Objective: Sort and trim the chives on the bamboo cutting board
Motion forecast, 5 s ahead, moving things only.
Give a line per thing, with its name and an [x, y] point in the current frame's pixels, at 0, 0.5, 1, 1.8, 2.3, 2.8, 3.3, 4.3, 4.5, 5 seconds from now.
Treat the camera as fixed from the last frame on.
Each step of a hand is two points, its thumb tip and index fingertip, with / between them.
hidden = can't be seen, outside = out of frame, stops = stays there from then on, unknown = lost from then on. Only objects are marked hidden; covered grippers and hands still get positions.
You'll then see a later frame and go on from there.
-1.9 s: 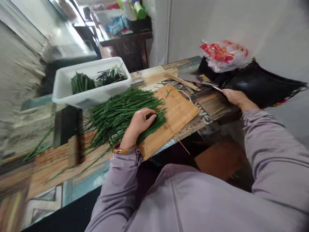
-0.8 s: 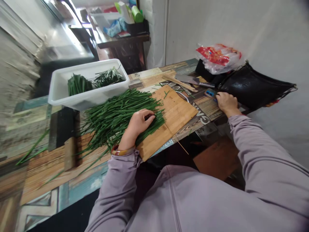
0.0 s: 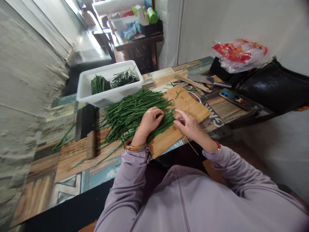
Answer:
thin bamboo skewer: [186, 138] [180, 132] [181, 134] [181, 133] [178, 132] stops
left hand: [162, 115]/[164, 117] [163, 116]/[164, 118] [160, 115]/[161, 117] [155, 113]/[159, 115] [159, 111]/[160, 111] stops
right hand: [174, 121]/[173, 111] [169, 116]/[169, 116] [170, 118]/[169, 119] [168, 115]/[168, 116] [165, 114]/[164, 113] [166, 114]/[163, 111] [166, 114]/[163, 111] [167, 114]/[162, 111] [167, 114]/[162, 111] [167, 113]/[166, 105]

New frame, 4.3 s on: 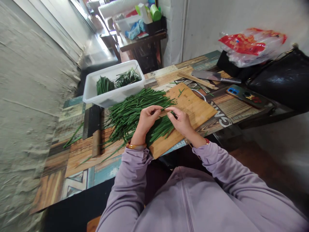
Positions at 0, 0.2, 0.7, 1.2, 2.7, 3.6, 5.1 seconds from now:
left hand: [162, 111]/[164, 110] [162, 111]/[164, 110] [160, 111]/[164, 111] [163, 113]/[166, 115] [158, 109]/[160, 111] [159, 110]/[163, 111] [163, 115]/[167, 116]
right hand: [168, 113]/[164, 111] [168, 113]/[164, 111] [169, 113]/[168, 104] [168, 113]/[168, 109] [167, 114]/[166, 112] [168, 114]/[165, 111] [168, 114]/[169, 110]

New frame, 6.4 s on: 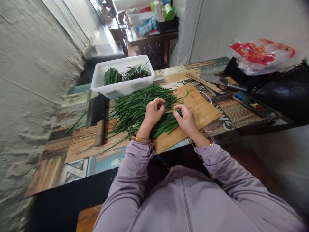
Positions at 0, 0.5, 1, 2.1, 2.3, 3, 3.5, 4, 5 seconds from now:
left hand: [162, 107]/[165, 105] [168, 107]/[168, 109] [166, 109]/[168, 110] [167, 107]/[169, 108] [167, 108]/[170, 109] [170, 111]/[173, 114] [165, 108]/[168, 107] [160, 108]/[163, 108] [166, 107]/[168, 109]
right hand: [174, 112]/[174, 109] [175, 111]/[175, 104] [175, 111]/[173, 108] [175, 112]/[174, 102] [175, 112]/[174, 102] [175, 112]/[173, 104] [174, 112]/[173, 110] stops

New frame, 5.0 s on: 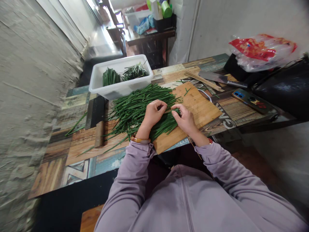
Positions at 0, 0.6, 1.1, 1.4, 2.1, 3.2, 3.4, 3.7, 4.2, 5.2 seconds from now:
right hand: [173, 112]/[172, 108] [173, 112]/[171, 109] [173, 111]/[172, 109] [173, 111]/[176, 99] [173, 112]/[172, 109] stops

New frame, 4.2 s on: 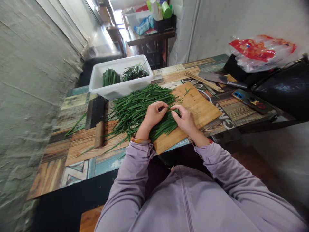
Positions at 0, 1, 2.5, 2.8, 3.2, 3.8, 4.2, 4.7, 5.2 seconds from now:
left hand: [166, 109]/[168, 110] [165, 108]/[168, 109] [166, 109]/[168, 110] [166, 109]/[169, 110] [162, 107]/[164, 107] [158, 108]/[162, 107] [160, 107]/[163, 105] [161, 104]/[164, 105] [159, 102]/[161, 105]

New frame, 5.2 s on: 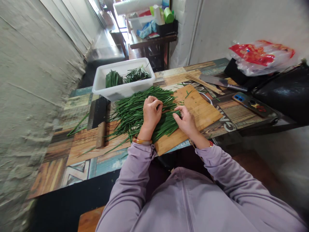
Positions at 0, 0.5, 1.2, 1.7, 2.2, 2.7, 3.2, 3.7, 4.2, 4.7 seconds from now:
left hand: [160, 104]/[162, 106] [162, 109]/[163, 108] [165, 109]/[168, 108] [166, 109]/[169, 110] [166, 110]/[169, 111] [167, 111]/[170, 112] [166, 109]/[169, 109] [165, 110]/[167, 110] [165, 108]/[167, 109] [167, 109]/[169, 111]
right hand: [174, 114]/[175, 111] [174, 114]/[175, 111] [174, 114]/[173, 111] [175, 114]/[173, 111] [175, 113]/[174, 111] [175, 114]/[177, 103] [174, 114]/[174, 110] stops

